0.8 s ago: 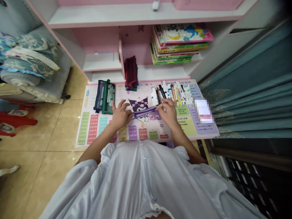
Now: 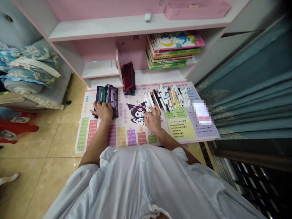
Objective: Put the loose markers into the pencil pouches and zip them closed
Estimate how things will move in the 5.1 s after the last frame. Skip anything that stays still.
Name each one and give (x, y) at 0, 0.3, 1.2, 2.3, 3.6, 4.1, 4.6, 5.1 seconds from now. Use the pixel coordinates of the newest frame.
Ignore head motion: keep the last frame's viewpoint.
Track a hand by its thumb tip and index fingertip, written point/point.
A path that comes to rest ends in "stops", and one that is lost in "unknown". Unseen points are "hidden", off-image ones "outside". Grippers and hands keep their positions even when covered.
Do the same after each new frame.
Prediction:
dark red mesh pouch: (128, 76) (128, 76) (127, 73) (135, 123) (140, 121) stops
left hand: (109, 104)/(109, 105) (110, 104)/(108, 100) (123, 84)/(123, 84) (125, 124)/(122, 119) (124, 124)/(121, 124) stops
right hand: (145, 116)/(144, 116) (146, 117)/(143, 116) (145, 118)/(143, 117) (137, 122)/(135, 123) (123, 121)/(124, 123) (125, 121)/(126, 123) (125, 122)/(127, 124) (128, 122)/(128, 124)

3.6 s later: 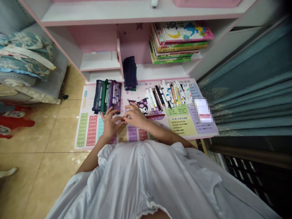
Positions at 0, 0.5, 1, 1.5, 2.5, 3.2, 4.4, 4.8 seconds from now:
right hand: (124, 118)/(124, 120) (126, 117)/(127, 120) (126, 118)/(128, 121) (128, 118)/(129, 120) (135, 117)/(134, 120) (141, 115)/(140, 118) (147, 113)/(147, 117) (150, 112)/(150, 115)

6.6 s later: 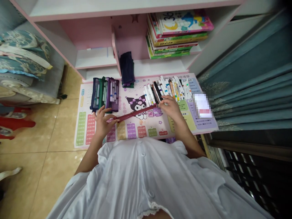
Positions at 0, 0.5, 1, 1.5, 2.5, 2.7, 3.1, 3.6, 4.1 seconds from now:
dark red mesh pouch: (138, 113) (140, 109) (131, 111) stops
white marker with dark band: hidden hidden (146, 93) (146, 93) (130, 105) (128, 108) hidden hidden hidden
left hand: (117, 117)/(115, 119) (125, 121)/(121, 123) (132, 116)/(127, 118) (127, 109)/(125, 114) stops
right hand: (159, 104)/(158, 106) (139, 109)/(141, 113) (134, 110)/(135, 114) (138, 106)/(139, 108) (133, 112)/(135, 114) (129, 115)/(132, 116) (133, 108)/(134, 110) (147, 99)/(149, 97) (142, 103)/(144, 105)

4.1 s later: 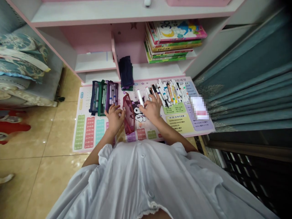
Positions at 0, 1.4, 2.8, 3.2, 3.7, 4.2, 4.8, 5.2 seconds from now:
white marker: (141, 99) (127, 112) hidden hidden hidden hidden hidden hidden
white marker: (148, 93) (148, 95) (128, 113) (127, 113) (127, 113) hidden hidden hidden
white marker: (150, 96) (150, 96) (150, 96) (150, 96) (145, 97) (130, 112) stops
right hand: (141, 106)/(143, 108) (150, 105)/(151, 103) (133, 111)/(134, 111) (149, 103)/(152, 99) (146, 105)/(147, 105) (131, 119)/(133, 119) (136, 109)/(138, 109) (155, 103)/(157, 102)

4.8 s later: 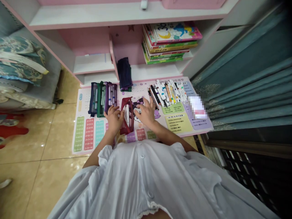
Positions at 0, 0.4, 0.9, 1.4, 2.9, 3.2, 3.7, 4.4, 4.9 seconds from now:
thin brown pen: (151, 98) (151, 97) (141, 104) (127, 111) hidden hidden hidden hidden hidden
black marker: (153, 99) (153, 99) (153, 99) (153, 99) (139, 103) (128, 110) (126, 113) (126, 113) (125, 111)
white marker: hidden hidden hidden hidden (144, 98) (144, 98) (144, 98) (136, 103) (127, 108)
right hand: (135, 110)/(137, 109) (154, 103)/(156, 103) (143, 113)/(144, 115) (128, 117)/(130, 119) (141, 110)/(143, 112) (129, 116)/(132, 117) (127, 112)/(129, 114) (136, 109)/(137, 110) (126, 117)/(128, 118)

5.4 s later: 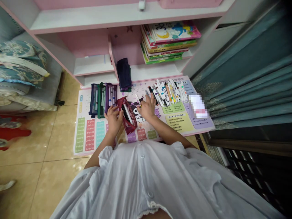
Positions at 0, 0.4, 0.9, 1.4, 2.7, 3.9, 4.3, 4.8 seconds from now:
dark red mesh pouch: (127, 116) (128, 116) (126, 115) (126, 115) (134, 116) (128, 119) stops
thin white pen: (138, 100) (137, 102) (126, 109) hidden hidden hidden hidden hidden
left hand: (122, 111)/(122, 117) (121, 111)/(121, 117) (120, 111)/(120, 117) (119, 111)/(120, 116) (128, 123)/(127, 116) (151, 114)/(149, 114) stops
right hand: (138, 106)/(139, 105) (138, 108)/(139, 110) (126, 118)/(127, 119) (135, 103)/(127, 98) (143, 113)/(144, 115) (147, 114)/(149, 116) stops

